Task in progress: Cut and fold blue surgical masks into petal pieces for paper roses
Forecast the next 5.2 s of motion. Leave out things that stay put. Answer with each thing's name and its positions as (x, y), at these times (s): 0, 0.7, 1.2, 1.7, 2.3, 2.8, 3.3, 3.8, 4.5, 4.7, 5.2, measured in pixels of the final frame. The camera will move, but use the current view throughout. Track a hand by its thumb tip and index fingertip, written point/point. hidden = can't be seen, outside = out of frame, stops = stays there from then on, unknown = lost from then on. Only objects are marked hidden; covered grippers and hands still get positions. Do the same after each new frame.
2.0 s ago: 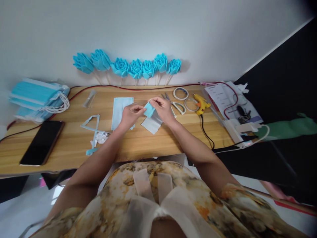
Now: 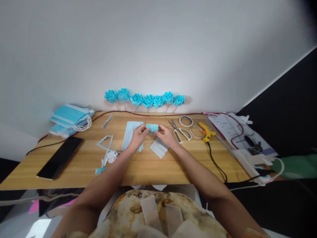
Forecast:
folded blue mask piece: (152, 128) (152, 130) (151, 128) (149, 127) (150, 127) (147, 124) (146, 124) (147, 125) (141, 122) (139, 121) (138, 121)
white-handled scissors: (180, 132) (180, 132) (180, 132) (180, 132) (180, 132) (178, 133) (179, 131) (177, 131) (167, 135) (165, 137) (163, 138)
white square mask piece: (159, 148) (159, 148) (159, 148) (159, 148) (159, 148) (159, 148) (156, 147) (153, 145) stops
left hand: (153, 127)/(149, 130) (155, 130)/(153, 130) (155, 130)/(152, 130) (152, 127)/(150, 127) (152, 129)/(149, 128) (149, 124)/(146, 124) (148, 123)/(145, 125) (149, 123)/(146, 125) (140, 120)/(140, 121) (138, 120)/(138, 121) (137, 119)/(137, 120)
right hand: (154, 132)/(154, 129) (155, 129)/(159, 132) (153, 131)/(155, 128) (154, 130)/(153, 122) (161, 121)/(161, 124) (175, 137)/(175, 134) (163, 137)/(162, 131) (176, 134)/(179, 130) (170, 128)/(157, 134) (168, 132)/(156, 138) (165, 134)/(153, 139)

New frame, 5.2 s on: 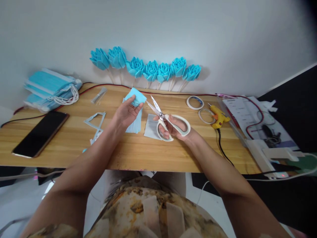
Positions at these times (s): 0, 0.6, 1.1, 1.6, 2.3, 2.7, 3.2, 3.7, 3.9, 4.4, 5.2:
folded blue mask piece: (136, 97) (138, 97) (139, 98) (146, 103) (145, 102) (145, 102) stops
left hand: (135, 95)/(135, 95) (138, 97)/(137, 97) (139, 96)/(138, 99) (147, 100)/(145, 104) (149, 101)/(145, 105) (149, 101)/(145, 105) (148, 100)/(144, 104) (147, 98)/(144, 102) (146, 97)/(142, 102) (146, 98)/(143, 101) (148, 99)/(144, 101)

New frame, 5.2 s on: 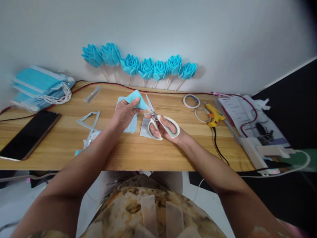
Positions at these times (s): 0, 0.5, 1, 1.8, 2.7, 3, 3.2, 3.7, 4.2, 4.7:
left hand: (143, 98)/(140, 100) (140, 93)/(139, 98) (143, 95)/(144, 105) (146, 100)/(143, 105) (144, 98)/(140, 105) (141, 96)/(139, 104) (142, 96)/(139, 103) (144, 97)/(142, 103) (142, 96)/(139, 104) (140, 95)/(137, 102)

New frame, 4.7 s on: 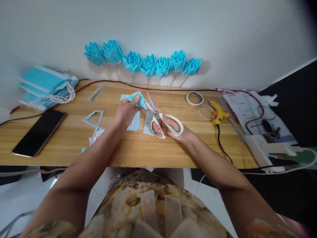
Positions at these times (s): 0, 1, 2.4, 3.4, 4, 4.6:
folded blue mask piece: (138, 100) (139, 100) (145, 104) (145, 103) (147, 105) (147, 104)
left hand: (143, 93)/(140, 100) (142, 92)/(141, 99) (149, 95)/(146, 104) (148, 95)/(146, 104) (152, 99)/(150, 106) (150, 96)/(149, 104)

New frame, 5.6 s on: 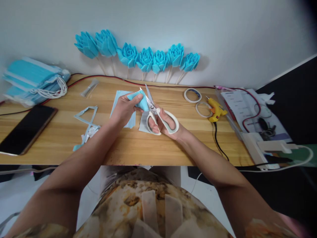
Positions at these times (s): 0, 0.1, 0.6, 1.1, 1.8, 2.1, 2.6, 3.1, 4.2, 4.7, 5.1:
folded blue mask piece: (141, 100) (141, 101) (145, 105) (141, 103) (134, 110) (141, 109) (141, 107) (150, 110) (157, 104) (155, 109) (156, 108)
white-handled scissors: (156, 113) (156, 113) (159, 113) (162, 108) (154, 114) (156, 112) (180, 107) (184, 114) stops
left hand: (146, 93)/(142, 100) (149, 96)/(144, 102) (151, 99)/(147, 106) (144, 92)/(142, 102) (146, 92)/(140, 101) (148, 97)/(143, 102) (144, 92)/(141, 101) (152, 100)/(147, 106) (103, 129)/(101, 124) (126, 109)/(127, 96) (157, 106)/(155, 107)
right hand: (160, 108)/(147, 112) (161, 108)/(147, 111) (163, 106)/(151, 110) (163, 106)/(155, 104) (147, 120)/(152, 95) (149, 117)/(153, 93) (177, 103)/(177, 97) (148, 114)/(156, 115) (158, 104)/(162, 106) (158, 105)/(160, 109) (158, 103)/(162, 111)

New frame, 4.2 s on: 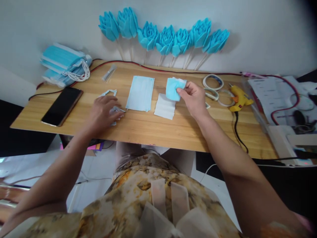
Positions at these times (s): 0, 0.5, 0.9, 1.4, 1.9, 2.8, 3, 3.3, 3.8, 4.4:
folded blue mask piece: (175, 89) (173, 93) (174, 92) (168, 89) (170, 92) (173, 92) (173, 91) (171, 90) (169, 90) (169, 92)
white-handled scissors: (208, 98) (208, 98) (208, 98) (201, 93) (209, 89) (213, 86) stops
left hand: (122, 110)/(120, 107) (147, 88)/(146, 78) (176, 89)/(172, 92) (164, 87)/(162, 93) (168, 89)/(164, 95) (171, 90)/(165, 99) (171, 91)/(164, 99) (170, 88)/(163, 98) (168, 84)/(162, 93) (165, 86)/(162, 90)
right hand: (176, 89)/(180, 91) (177, 88)/(177, 94) (177, 85)/(180, 95) (202, 93)/(203, 85) (204, 89)/(211, 81) (177, 88)/(180, 98) (179, 85)/(180, 97) (171, 96)/(172, 87) (184, 85)/(177, 88) (195, 83)/(187, 89)

